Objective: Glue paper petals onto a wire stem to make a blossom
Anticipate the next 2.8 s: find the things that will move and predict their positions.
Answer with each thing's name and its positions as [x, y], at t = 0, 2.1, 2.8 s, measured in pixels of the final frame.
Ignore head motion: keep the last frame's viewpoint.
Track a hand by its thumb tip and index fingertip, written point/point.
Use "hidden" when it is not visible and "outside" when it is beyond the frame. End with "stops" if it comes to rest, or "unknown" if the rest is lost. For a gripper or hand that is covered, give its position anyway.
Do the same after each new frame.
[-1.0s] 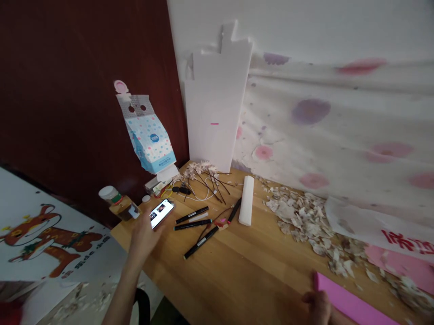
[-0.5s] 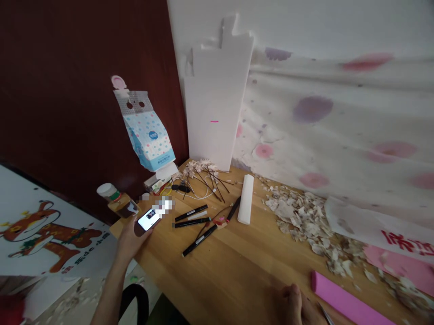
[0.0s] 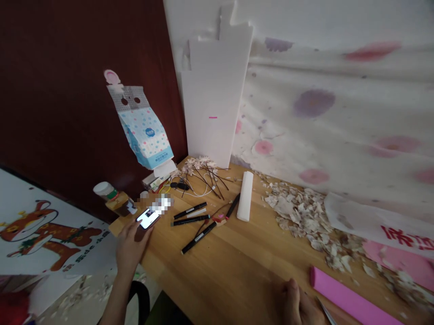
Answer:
left hand: [149, 226]/[143, 220] [162, 223]/[154, 215] [145, 219]/[141, 215]

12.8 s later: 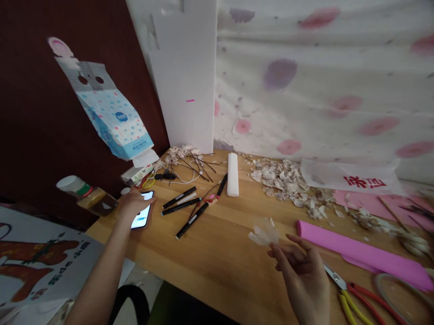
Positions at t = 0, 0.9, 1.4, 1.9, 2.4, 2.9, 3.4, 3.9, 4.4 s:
scissors with red and yellow handles: [349, 293] [349, 293] [349, 296] [353, 312] [274, 291] [265, 290] [268, 289] [269, 297] [263, 288]
translucent white petal piece: [264, 234] [259, 252] [248, 241] [251, 240] [236, 229] [243, 231] [243, 233] [243, 238] [240, 234]
left hand: [151, 193]/[143, 191] [263, 266]/[256, 259] [255, 247]/[250, 247] [257, 247]/[255, 252] [241, 232]/[243, 234] [248, 236]/[251, 244] [250, 237]/[256, 243] [250, 246]/[256, 251] [247, 242]/[252, 246]
right hand: [269, 242]/[285, 237] [271, 262]/[271, 260] [364, 320]/[352, 293] [348, 321]/[337, 300] [261, 287]/[257, 292] [251, 293]/[259, 285] [258, 298]/[256, 283] outside/[269, 303] outside/[271, 312]

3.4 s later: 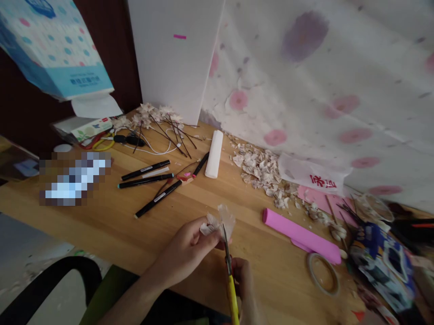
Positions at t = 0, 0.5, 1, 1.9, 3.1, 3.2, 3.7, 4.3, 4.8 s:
scissors with red and yellow handles: [230, 273] [229, 278] [227, 274] [269, 285] [265, 287] [264, 287] [262, 292] [247, 288] [244, 280]
translucent white petal piece: [219, 223] [218, 228] [215, 223] [219, 228] [230, 265] [227, 262] [226, 242] [240, 229] [237, 225]
left hand: [227, 229]/[231, 234] [224, 238]/[230, 243] [222, 233]/[226, 236] [234, 236]/[231, 242] [244, 286]/[248, 277] [243, 292]/[246, 276] [234, 247]/[229, 259] [248, 239]/[244, 247] [244, 236]/[240, 242]
right hand: [219, 282]/[218, 266] outside/[227, 281] outside/[228, 292] [258, 292]/[248, 278] [244, 284]/[235, 275] [242, 281]/[234, 273] [241, 287]/[243, 263] outside/[235, 268] outside/[236, 281]

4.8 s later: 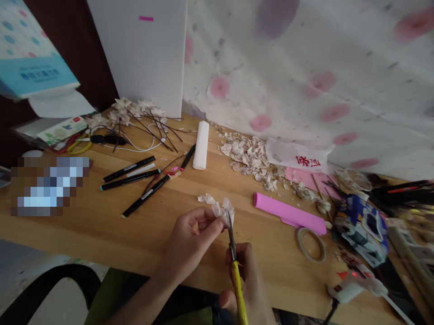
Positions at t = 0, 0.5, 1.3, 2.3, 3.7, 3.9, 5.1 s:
scissors with red and yellow handles: [234, 260] [229, 255] [228, 259] [285, 264] hidden hidden [246, 268]
translucent white petal piece: [224, 210] [218, 208] [214, 226] [230, 243] [193, 217] [193, 217] [217, 223]
small white petal piece: hidden hidden [181, 206] [256, 248] [184, 205] [181, 199] [184, 203]
left hand: [229, 219]/[227, 225] [221, 216]/[218, 222] [188, 205]/[187, 209] [219, 252]/[227, 251] [186, 209]/[184, 211] [184, 204]/[181, 202] [221, 224]/[213, 214]
right hand: [223, 307]/[228, 262] [214, 296]/[230, 264] [251, 275]/[222, 269] [260, 254]/[257, 268] unknown

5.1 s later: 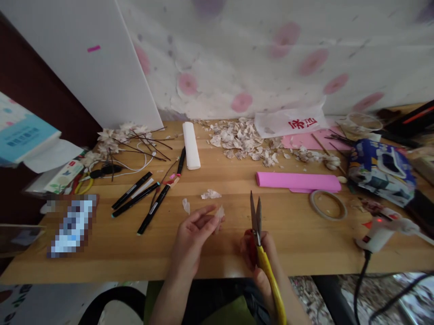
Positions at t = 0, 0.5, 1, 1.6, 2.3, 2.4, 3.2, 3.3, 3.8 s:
scissors with red and yellow handles: [259, 247] [254, 255] [251, 261] [254, 256] [252, 257] [251, 258] [264, 254] [267, 251] [270, 248]
translucent white petal piece: [219, 215] [221, 219] [232, 225] [240, 221] [236, 224] [236, 224] [236, 229] [238, 230] [237, 233]
left hand: [221, 215]/[216, 207] [221, 215]/[219, 217] [230, 223]/[230, 224] [239, 220]/[238, 222] [233, 216]/[233, 220] [235, 217]/[237, 222] [236, 218]/[236, 223] [239, 221]/[239, 224] [233, 224]/[239, 232]
right hand: [250, 270]/[245, 246] [249, 309]/[240, 228] outside/[234, 232] [252, 314]/[233, 232] outside/[232, 230] outside/[233, 230] [241, 257]/[246, 233] [241, 245]/[249, 229] [241, 243]/[248, 229]

